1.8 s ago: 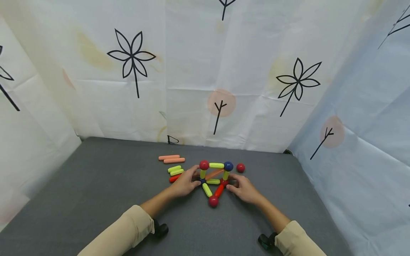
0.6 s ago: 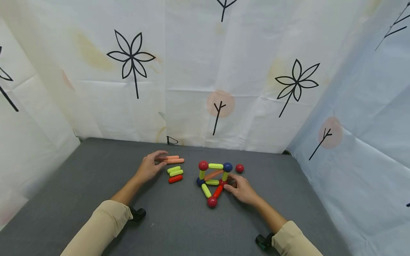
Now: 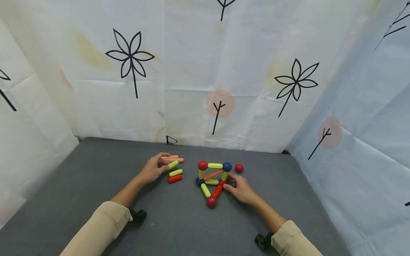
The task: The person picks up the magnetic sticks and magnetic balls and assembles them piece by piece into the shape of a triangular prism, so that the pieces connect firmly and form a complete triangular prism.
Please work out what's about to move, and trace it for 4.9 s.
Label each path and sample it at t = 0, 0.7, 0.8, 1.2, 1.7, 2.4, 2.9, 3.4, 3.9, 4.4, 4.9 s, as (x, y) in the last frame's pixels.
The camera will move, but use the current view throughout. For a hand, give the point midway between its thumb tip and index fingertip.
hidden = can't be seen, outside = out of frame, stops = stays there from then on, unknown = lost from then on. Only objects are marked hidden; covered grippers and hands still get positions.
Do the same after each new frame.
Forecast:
short yellow-green magnetic stick: (173, 164) (205, 189) (209, 190) (214, 194) stops
red magnetic ball: (239, 168) (239, 168) (239, 168) (239, 168) (239, 168) (240, 164) (240, 164) (229, 172) (216, 186) stops
left hand: (169, 162) (204, 186) (209, 189) (212, 195) (201, 178) stops
right hand: (222, 181) (222, 181) (222, 181) (222, 181) (222, 181) (240, 165) (239, 164) (229, 174) (215, 187) (231, 179) (220, 179)

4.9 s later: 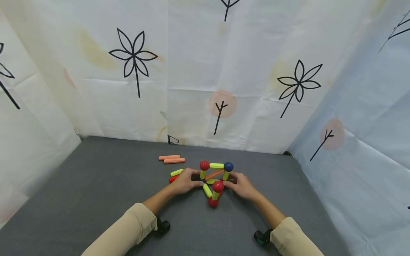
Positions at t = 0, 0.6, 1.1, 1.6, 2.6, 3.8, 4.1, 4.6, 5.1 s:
long peach magnetic stick: (174, 161) (174, 161) (174, 161) (175, 161) (202, 183) (209, 185) stops
left hand: (203, 181) (192, 176) (172, 159) (172, 160) (201, 184) (204, 171) (206, 173) (187, 171) (175, 180)

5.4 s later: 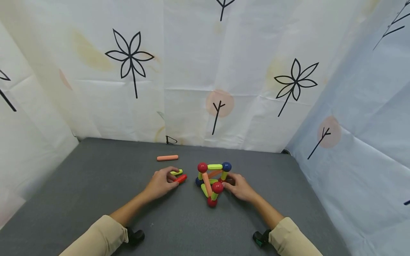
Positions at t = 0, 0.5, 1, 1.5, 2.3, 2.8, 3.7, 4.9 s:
short yellow-green magnetic stick: (215, 196) (215, 196) (215, 196) (215, 196) (205, 198) (201, 191) (198, 187) (198, 187)
red magnetic ball: (218, 188) (218, 188) (218, 188) (218, 188) (207, 190) (203, 184) (200, 179) (200, 179)
short red magnetic stick: (181, 179) (201, 179) (208, 177) (209, 178) (209, 178) (209, 173) stops
long peach magnetic stick: (167, 158) (167, 158) (167, 158) (167, 158) (167, 158) (167, 158) (167, 158) (180, 181)
left hand: (178, 179) (201, 179) (208, 178) (208, 182) (205, 198) (200, 195) (166, 155) (179, 184)
right hand: (220, 180) (220, 180) (220, 181) (220, 180) (224, 197) stops

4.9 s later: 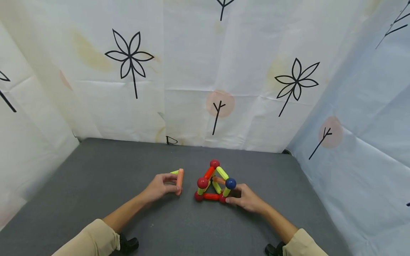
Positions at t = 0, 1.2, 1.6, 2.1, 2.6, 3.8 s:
long peach magnetic stick: (180, 181) (209, 190) stops
short yellow-green magnetic stick: (175, 172) (175, 172) (175, 172) (175, 172) (177, 171) (212, 181)
left hand: (179, 184) (209, 191) (209, 194) (181, 179) (178, 169) (211, 184)

